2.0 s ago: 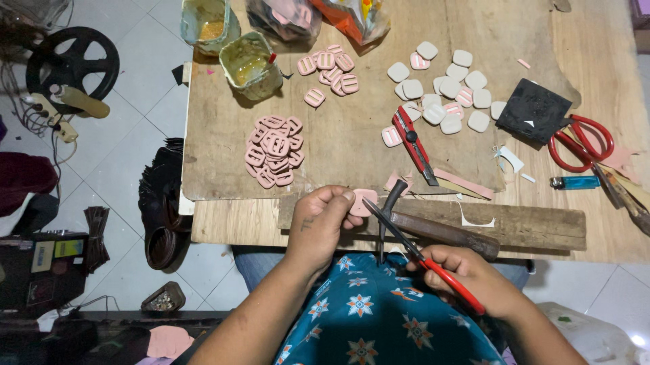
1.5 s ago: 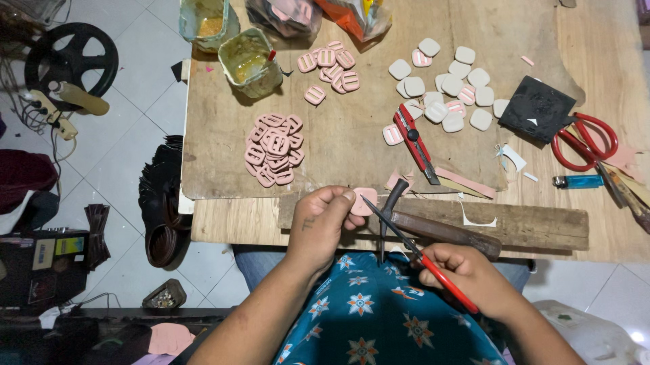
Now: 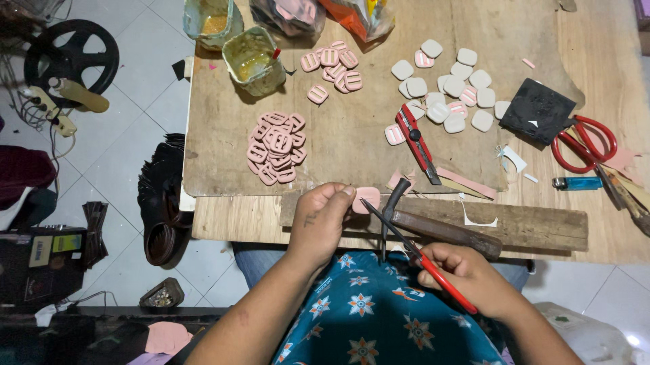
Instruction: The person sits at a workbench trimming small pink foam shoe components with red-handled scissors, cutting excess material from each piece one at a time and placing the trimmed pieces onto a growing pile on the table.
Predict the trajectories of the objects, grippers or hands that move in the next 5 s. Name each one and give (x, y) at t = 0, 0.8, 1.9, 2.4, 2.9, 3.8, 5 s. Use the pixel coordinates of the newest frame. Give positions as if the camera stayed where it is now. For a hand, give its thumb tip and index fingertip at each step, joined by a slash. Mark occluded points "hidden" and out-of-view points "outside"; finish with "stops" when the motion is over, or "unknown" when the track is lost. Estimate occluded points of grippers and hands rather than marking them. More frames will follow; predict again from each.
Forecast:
red-handled scissors with black blades: (418, 257) (492, 187) stops
hammer with wooden handle: (429, 227) (429, 227) (429, 253) (418, 266) (423, 261) (439, 242) (438, 252)
pink rounded-square buckle piece: (366, 200) (357, 198) (376, 204) (383, 216) (383, 232) (392, 230) (375, 206)
left hand: (351, 191)/(361, 203) (351, 207)/(356, 190) (368, 209)/(369, 199) (373, 221)/(379, 216) (372, 230)/(376, 219) (382, 228)/(388, 221) (365, 220)/(366, 212)
right hand: (419, 278)/(417, 272) (488, 209)/(512, 200) (409, 261)/(415, 241) (402, 268)/(405, 241) (402, 266)/(411, 250) (409, 240)/(418, 230) (411, 253)/(425, 241)

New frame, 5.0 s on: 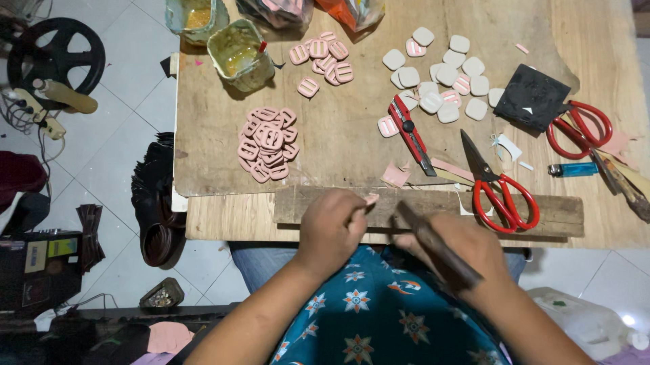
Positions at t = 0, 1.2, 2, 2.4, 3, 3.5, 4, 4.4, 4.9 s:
hammer with wooden handle: (435, 244) (408, 224) (402, 215) (423, 212) (441, 253) (415, 261) (418, 258) (409, 262) (417, 252)
pink rounded-square buckle piece: (371, 200) (372, 206) (370, 206) (374, 207) (370, 199) (379, 208) (375, 206) (381, 212) (369, 221)
left hand: (360, 215)/(361, 206) (371, 226)/(365, 191) (373, 222)/(364, 176) (378, 223)/(367, 187) (359, 203)/(363, 188) (370, 213)/(376, 199) (365, 208)/(370, 199) (369, 214)/(376, 208) (363, 223)/(370, 207)
right hand: (408, 246)/(421, 233) (393, 235)/(388, 216) (388, 226)/(383, 207) (406, 222)/(405, 206) (414, 254)/(416, 218) (405, 259)/(396, 218) (404, 261)/(399, 218) (398, 265)/(393, 223) (391, 257)/(390, 233)

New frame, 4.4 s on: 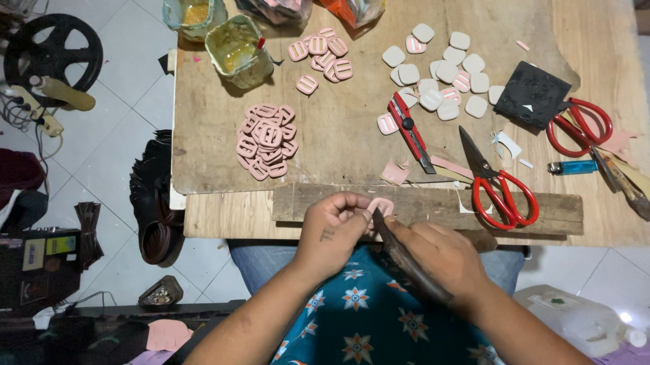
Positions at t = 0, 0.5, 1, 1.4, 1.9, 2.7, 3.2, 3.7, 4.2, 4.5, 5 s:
hammer with wooden handle: (408, 260) (416, 250) (421, 244) (408, 265) (412, 257) (419, 225) (399, 210) (403, 223) (398, 232) (404, 227) (398, 201)
pink rounded-square buckle piece: (380, 210) (368, 219) (369, 221) (372, 227) (372, 219) (370, 203) (365, 205) stops
left hand: (368, 211)/(375, 206) (362, 221)/(369, 204) (367, 223)/(373, 219) (368, 224)/(378, 217) (365, 217)/(372, 213) (358, 214)/(362, 206) (362, 224)/(361, 216) (360, 224)/(358, 217) (360, 225)/(360, 218) (360, 225)/(359, 217) (367, 223)/(361, 217)
right hand: (397, 263)/(392, 221) (390, 255)/(389, 231) (393, 249)/(394, 231) (392, 271)/(388, 226) (385, 255)/(389, 229) (412, 238)/(422, 217) (394, 225)/(389, 201) (407, 241)/(390, 212) (402, 246)/(381, 215) (397, 241)/(389, 210) (391, 218)/(385, 192)

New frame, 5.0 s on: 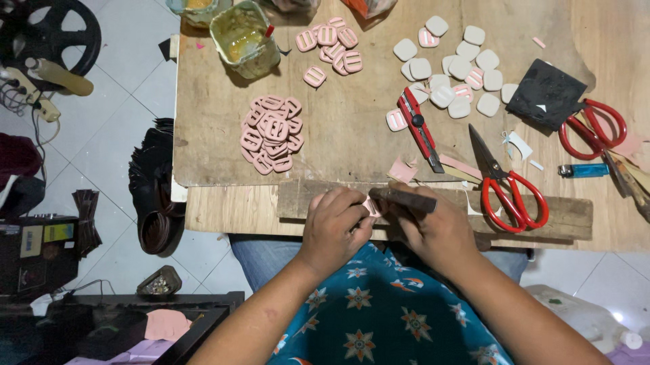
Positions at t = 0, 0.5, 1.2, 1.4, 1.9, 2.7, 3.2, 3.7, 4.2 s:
red-handled scissors with black blades: (497, 177) (497, 177) (497, 177) (497, 177) (497, 177) (497, 177) (497, 177) (493, 177) (480, 226)
hammer with wooden handle: (405, 201) (395, 208) (438, 206) (435, 203) (443, 198) (439, 199) (406, 193) (415, 207) (415, 207)
pink rounded-square buckle piece: (371, 207) (373, 204) (375, 200) (364, 187) hidden hidden hidden hidden hidden
pink rounded-square buckle piece: (315, 76) (315, 76) (315, 76) (315, 76) (315, 76) (340, 130) (355, 162) (357, 178) (362, 164)
left hand: (372, 221)/(366, 215) (369, 223)/(365, 216) (373, 214)/(367, 204) (353, 191)/(356, 181) (259, 120)/(258, 113) (318, 72)/(321, 69) (351, 158)/(348, 145) (348, 181)/(348, 165) (350, 163)/(353, 150)
right hand: (396, 217)/(391, 190) (387, 221)/(381, 194) (418, 206)/(423, 199) (418, 203)/(422, 194) (423, 197)/(424, 190) (415, 200)/(415, 191) (379, 201)/(390, 182) (486, 196)/(508, 181) (481, 243)/(478, 207)

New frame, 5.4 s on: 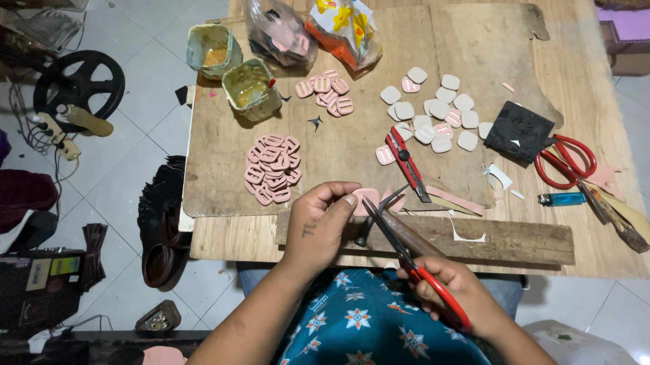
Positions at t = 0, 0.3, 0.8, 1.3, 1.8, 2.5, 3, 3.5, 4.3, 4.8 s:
left hand: (352, 197)/(361, 191) (351, 199)/(362, 193) (349, 201)/(353, 191) (350, 203)/(356, 198) (348, 203)/(355, 201) (348, 202)/(354, 201) (346, 203)/(353, 201) (348, 202)/(352, 191) (344, 197)/(350, 201) (347, 204)/(355, 196)
right hand: (415, 285)/(401, 275) (414, 289)/(403, 279) (416, 295)/(406, 278) (410, 295)/(407, 281) (411, 293)/(404, 282) (408, 292)/(404, 286) (406, 291)/(400, 282) (408, 297)/(401, 279) (407, 296)/(402, 277) (408, 288)/(408, 276)

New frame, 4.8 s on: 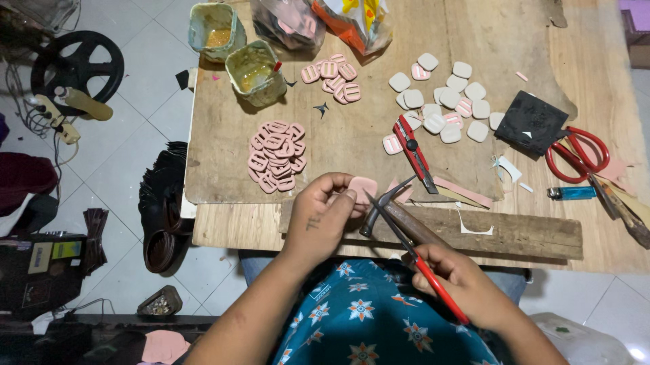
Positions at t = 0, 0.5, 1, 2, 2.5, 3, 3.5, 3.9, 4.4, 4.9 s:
pink rounded-square buckle piece: (363, 190) (356, 194) (356, 196) (361, 197) (362, 201) (360, 205) (358, 206) (363, 194) stops
left hand: (352, 193)/(361, 185) (351, 201)/(350, 182) (351, 200)/(351, 187) (344, 188)/(350, 192) (348, 189)/(358, 199) (347, 191)/(356, 201) (348, 194)/(352, 202) (355, 197)/(358, 188) (351, 193)/(360, 199) (349, 190)/(358, 197)
right hand: (412, 279)/(411, 267) (408, 281)/(412, 256) (403, 287)/(408, 253) (411, 292)/(410, 275) (412, 285)/(414, 279) (410, 289)/(414, 284) (407, 290)/(416, 285) (417, 289)/(417, 279) (420, 284)/(408, 273) (422, 276)/(408, 272)

